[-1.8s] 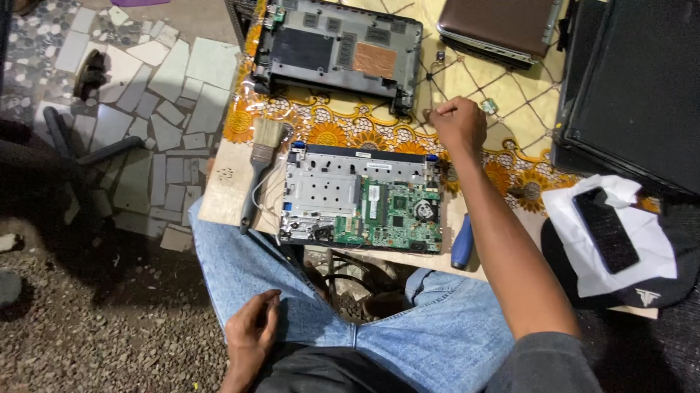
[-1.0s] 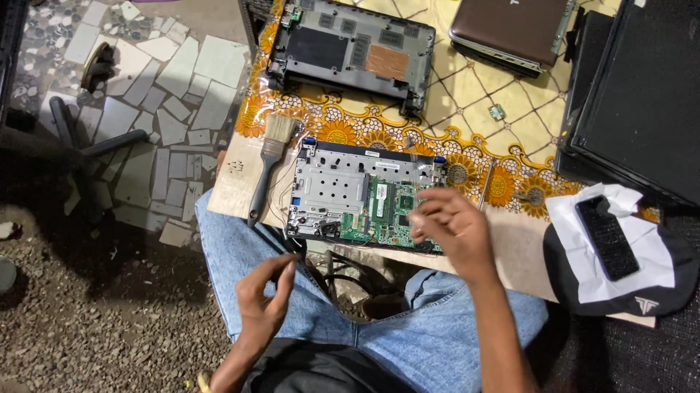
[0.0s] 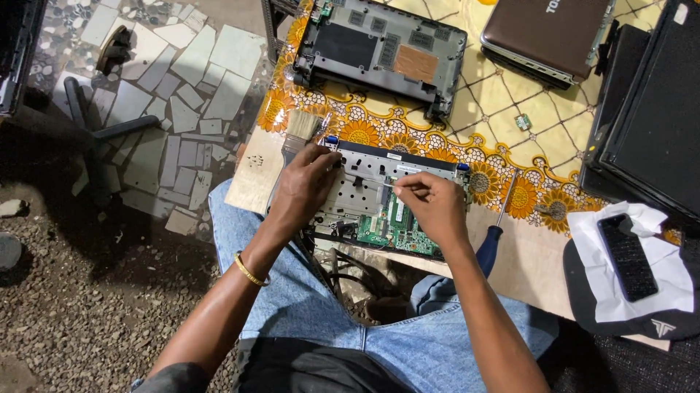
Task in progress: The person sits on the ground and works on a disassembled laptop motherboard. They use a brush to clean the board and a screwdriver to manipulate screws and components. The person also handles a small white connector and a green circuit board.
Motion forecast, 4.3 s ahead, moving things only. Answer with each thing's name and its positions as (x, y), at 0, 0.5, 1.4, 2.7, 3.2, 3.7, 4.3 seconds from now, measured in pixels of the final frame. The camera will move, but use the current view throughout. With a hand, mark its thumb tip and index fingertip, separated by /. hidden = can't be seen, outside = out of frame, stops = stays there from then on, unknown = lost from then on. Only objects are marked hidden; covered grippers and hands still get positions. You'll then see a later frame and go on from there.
short power jack cable with white connector: (362, 180) (354, 170) (357, 165) (355, 164) (355, 164) (381, 145) (412, 139)
left hand: (336, 172)/(342, 159) (327, 157)/(331, 148) (319, 156)/(330, 151) (322, 155)/(329, 149) (316, 148)/(328, 139) (316, 160)/(321, 154) (308, 162)/(314, 154)
right hand: (397, 190)/(398, 183) (391, 181)/(389, 176) (395, 171)/(392, 169) (394, 172)/(392, 170) (393, 169)/(391, 168) (428, 145)/(418, 145) (465, 138)/(452, 141)

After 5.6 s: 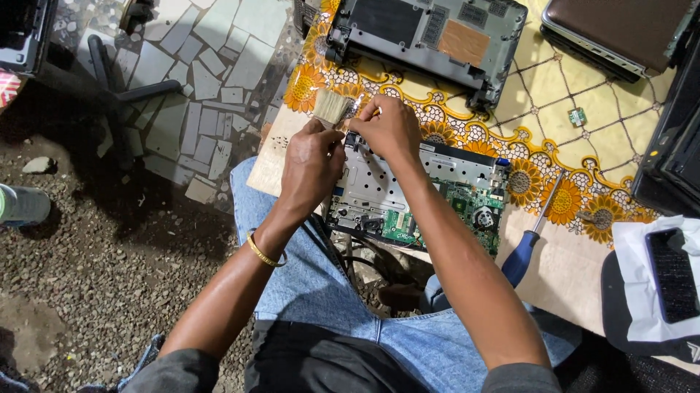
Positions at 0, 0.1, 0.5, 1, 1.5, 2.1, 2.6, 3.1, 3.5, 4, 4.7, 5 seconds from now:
left hand: (336, 147)/(343, 140) (338, 150)/(344, 141) (347, 149)/(355, 143) (350, 152)/(356, 144) (344, 161)/(353, 153) (339, 167)/(350, 150) (338, 163)/(352, 146) (338, 171)/(350, 153) (342, 164)/(349, 155) (349, 125)/(350, 122) (341, 143)/(353, 134) (342, 148)/(354, 139)
right hand: (351, 125)/(361, 122) (352, 125)/(363, 123) (353, 124)/(362, 123) (354, 124)/(363, 125) (354, 124)/(363, 125) (352, 126)/(363, 125) (352, 139)/(363, 129) (354, 147)/(360, 130) (354, 147)/(360, 130) (354, 144)/(362, 123) (361, 142)/(357, 125) (362, 143)/(357, 126)

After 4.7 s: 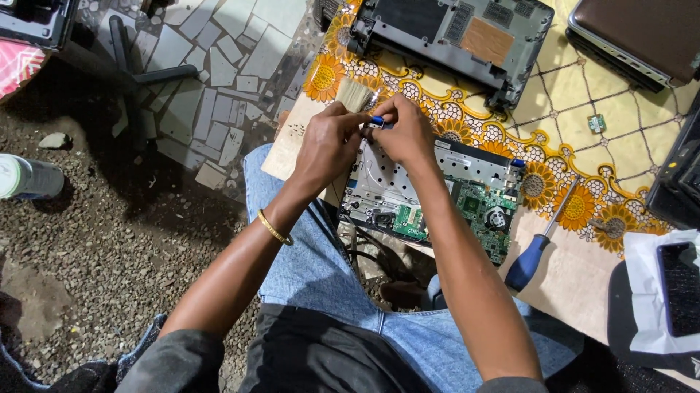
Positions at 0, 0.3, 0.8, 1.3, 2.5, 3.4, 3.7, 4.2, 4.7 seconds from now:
thin black and white antenna wires: (340, 169) (341, 167) (342, 163) hidden hidden (358, 152) (355, 166) (350, 177) (352, 180)
left hand: (357, 135)/(370, 126) (358, 139)/(370, 132) (362, 130)/(368, 124) (361, 128)/(364, 125) (350, 151)/(355, 146) (356, 173)/(359, 172) (353, 190)/(359, 182) (337, 201)/(343, 185) (340, 205)/(347, 186)

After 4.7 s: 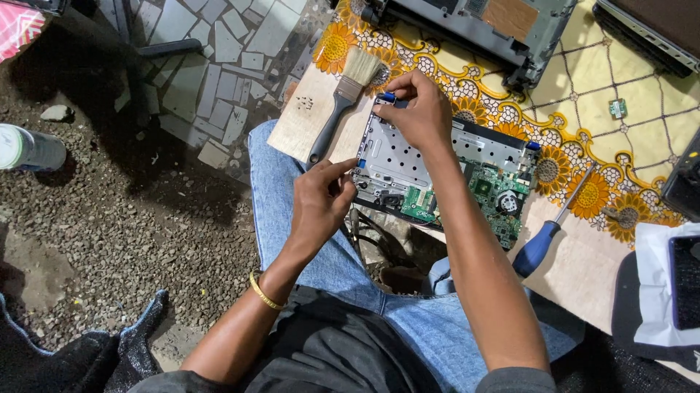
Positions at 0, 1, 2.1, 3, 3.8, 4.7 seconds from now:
thin black and white antenna wires: (362, 156) (359, 163) (363, 165) (363, 187) (369, 180) (381, 184)
left hand: (348, 182)/(357, 163) (349, 187)/(358, 169) (350, 195)/(358, 182) (373, 222)/(381, 215) (368, 188)/(371, 178) (369, 191)/(372, 187)
right hand: (377, 110)/(390, 92) (369, 156)/(369, 153) (378, 158)/(369, 152) (378, 178)/(377, 181) (380, 190)/(379, 196) (403, 189)/(406, 190)

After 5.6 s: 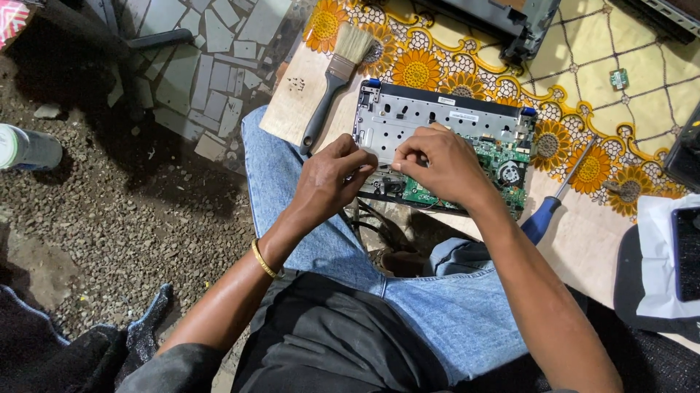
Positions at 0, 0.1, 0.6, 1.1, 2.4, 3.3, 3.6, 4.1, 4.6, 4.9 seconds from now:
thin black and white antenna wires: (382, 166) (382, 165) (376, 166) (373, 164) (369, 165) stops
left hand: (371, 168)/(374, 169) (370, 170)/(374, 170) (367, 173)/(368, 172) (364, 175)/(365, 177) (352, 162)/(362, 153) (357, 129)/(361, 129) (359, 128)/(363, 129) (356, 127)/(359, 129) (357, 100)/(356, 102) (362, 100)/(362, 94)

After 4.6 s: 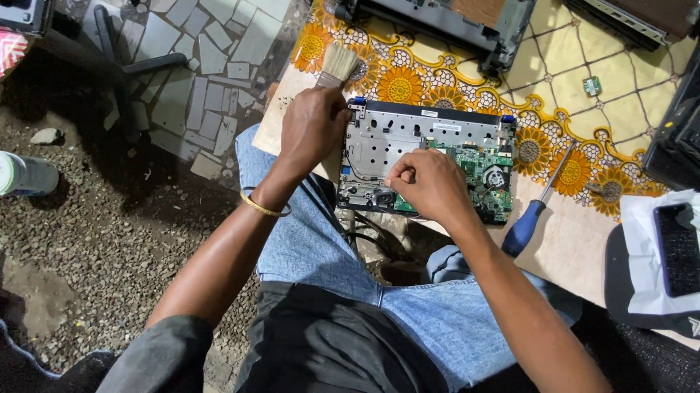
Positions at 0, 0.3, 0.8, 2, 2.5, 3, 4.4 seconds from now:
short power jack cable with white connector: hidden hidden hidden (495, 224) (477, 218) (446, 220) (429, 220)
left hand: (345, 115)/(344, 117) (349, 115)/(349, 110) (330, 136)/(351, 132) (450, 245)/(460, 221) (421, 227)/(428, 205) (415, 227)/(418, 211) (415, 216)/(421, 201)
right hand: (395, 182)/(397, 184) (394, 182)/(397, 185) (394, 181)/(396, 183) (637, 199)/(585, 208) (565, 231)/(565, 196) (472, 239)/(467, 221) (433, 227)/(429, 217)

